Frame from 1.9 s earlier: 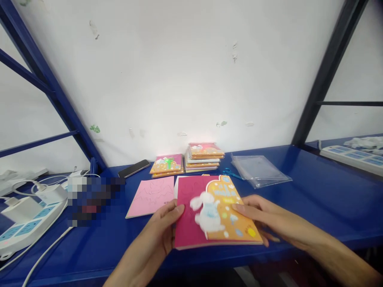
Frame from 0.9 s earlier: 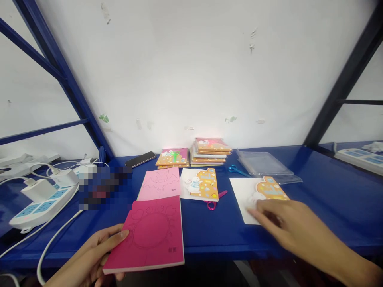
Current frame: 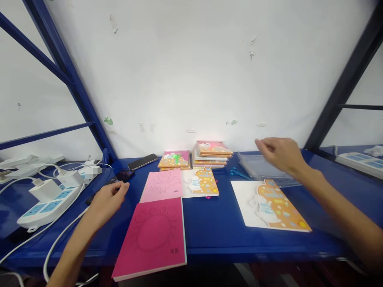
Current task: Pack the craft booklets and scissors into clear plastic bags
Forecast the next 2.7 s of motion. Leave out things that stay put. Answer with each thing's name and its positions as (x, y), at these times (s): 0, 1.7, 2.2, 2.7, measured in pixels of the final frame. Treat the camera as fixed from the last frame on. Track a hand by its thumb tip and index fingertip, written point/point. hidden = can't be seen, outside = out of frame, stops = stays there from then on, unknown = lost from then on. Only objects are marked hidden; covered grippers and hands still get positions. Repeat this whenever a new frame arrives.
left hand: (131, 185)/(122, 198) (133, 190)/(132, 201) stops

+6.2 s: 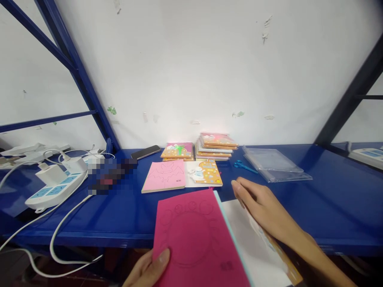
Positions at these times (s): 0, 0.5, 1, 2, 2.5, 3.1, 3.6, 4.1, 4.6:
magenta craft paper stack: hidden hidden (210, 218) (211, 189) (211, 187) (198, 178) (171, 168) (166, 165) (168, 170)
orange rabbit booklet cover: (263, 243) (248, 248) (243, 221) (235, 197) (232, 194) (220, 184) (200, 167) (193, 166) (194, 170)
clear plastic bag: (274, 163) (274, 163) (274, 163) (274, 163) (274, 163) (297, 148) (276, 148) (250, 153) (253, 147)
right hand: (233, 183)/(246, 201) (246, 196)/(248, 212) (243, 197)/(246, 206) (234, 195)/(229, 185) (288, 137)/(274, 151) (305, 129)/(308, 138) (290, 141)/(293, 156) (283, 131)/(275, 151) (282, 131)/(258, 133)

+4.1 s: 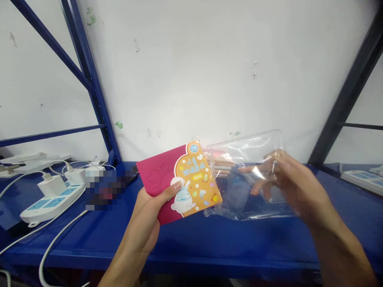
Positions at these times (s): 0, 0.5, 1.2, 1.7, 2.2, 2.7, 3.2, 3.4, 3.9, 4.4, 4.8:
magenta craft paper stack: (169, 180) (171, 185) (172, 187) (175, 178) (200, 172) (206, 201) (195, 194) (195, 195) (200, 201) stops
orange rabbit booklet cover: (195, 182) (196, 185) (196, 191) (198, 178) (199, 191) (204, 220) (192, 210) (192, 211) (196, 216) stops
clear plastic bag: (244, 175) (246, 172) (242, 176) (222, 169) (215, 199) (206, 209) (193, 200) (193, 200) (199, 205) stops
blue scissors: (238, 180) (238, 180) (238, 180) (238, 180) (238, 180) (238, 180) (238, 180) (238, 180) (237, 193) (240, 154) (244, 161)
left hand: (185, 179)/(174, 166) (185, 184)/(177, 171) (184, 185)/(180, 173) (181, 187)/(173, 181) (182, 187)/(141, 155) (193, 186)/(188, 181) (181, 179)/(178, 180) (180, 176)/(179, 177) (183, 179)/(182, 179) (186, 180)/(185, 180) (192, 183)/(187, 176)
right hand: (273, 155)/(268, 171) (272, 155)/(253, 155) (267, 156)/(247, 157) (239, 178)/(253, 142) (218, 188)/(213, 183) (218, 189)/(211, 182) (245, 192)/(239, 186) (243, 194)/(238, 192) (249, 201)/(249, 207) (243, 166)/(236, 161) (233, 180)/(233, 184)

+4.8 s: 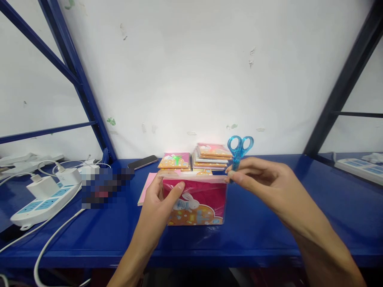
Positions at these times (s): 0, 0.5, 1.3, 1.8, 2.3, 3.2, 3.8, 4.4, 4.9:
orange rabbit booklet cover: (193, 214) (196, 215) (195, 216) (197, 214) (196, 220) (196, 217) (196, 220) (201, 222) (201, 221)
clear plastic bag: (196, 201) (197, 203) (195, 203) (198, 201) (197, 208) (198, 205) (198, 208) stops
blue scissors: (238, 152) (213, 172) (191, 192) (192, 218) (195, 225) (194, 222) (193, 226) stops
left hand: (187, 179)/(182, 171) (193, 186)/(186, 180) (190, 184)/(189, 176) (190, 186)/(185, 174) (185, 184)/(181, 179) (180, 189)/(172, 194) (179, 191)/(160, 203) (192, 194)/(188, 196) (182, 197)/(187, 195)
right hand: (228, 173)/(229, 177) (206, 185)/(208, 189) (206, 186)/(201, 188) (220, 179)/(223, 158) (225, 177)/(223, 177) (227, 180)/(231, 184) (217, 188)/(211, 176) (213, 194)/(210, 190) (222, 193)/(210, 187)

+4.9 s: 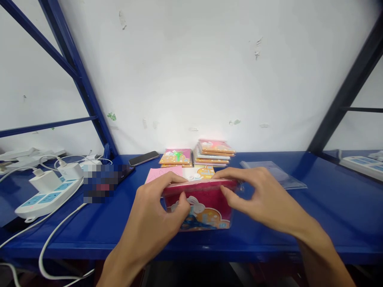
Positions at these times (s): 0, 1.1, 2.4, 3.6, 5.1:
magenta craft paper stack: (200, 199) (227, 127) (214, 142) stops
orange rabbit booklet cover: (202, 218) (228, 143) (215, 147) stops
light pink craft paper stack: (163, 175) (163, 175) (168, 182) (179, 185) (177, 183)
orange rabbit booklet cover: (199, 173) (199, 173) (201, 179) (196, 182) (195, 187)
clear plastic bag: (200, 205) (228, 133) (215, 143) stops
blue scissors: (194, 222) (224, 144) (214, 145) stops
left hand: (183, 193)/(189, 191) (159, 172)/(163, 168) (169, 188)/(156, 173) (172, 191)/(170, 174) (178, 176)/(178, 171)
right hand: (225, 189)/(212, 183) (236, 138)/(233, 145) (210, 165)/(219, 180) (203, 174)/(208, 186) (200, 191)/(196, 187)

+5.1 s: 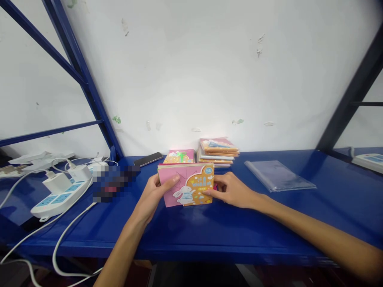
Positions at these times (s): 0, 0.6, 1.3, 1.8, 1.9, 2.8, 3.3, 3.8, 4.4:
light pink craft paper stack: (181, 183) (182, 184) (183, 182) (185, 186) (191, 192) (171, 180) (174, 186) (174, 185) (184, 190)
orange rabbit booklet cover: (197, 187) (201, 187) (201, 186) (212, 183) (219, 188) (195, 174) (197, 184) (196, 184) (190, 179)
clear plastic bag: (279, 175) (279, 175) (266, 169) (257, 165) (252, 178) (242, 172) (247, 172) (229, 180) (203, 174)
left hand: (181, 176)/(182, 172) (194, 186)/(188, 174) (195, 187)/(190, 175) (197, 185)/(192, 169) (204, 188)/(198, 176) (184, 175)/(175, 162) (185, 181)/(182, 170) (184, 182)/(182, 169) (176, 185)/(182, 175)
right hand: (204, 191)/(200, 187) (216, 173)/(213, 183) unknown

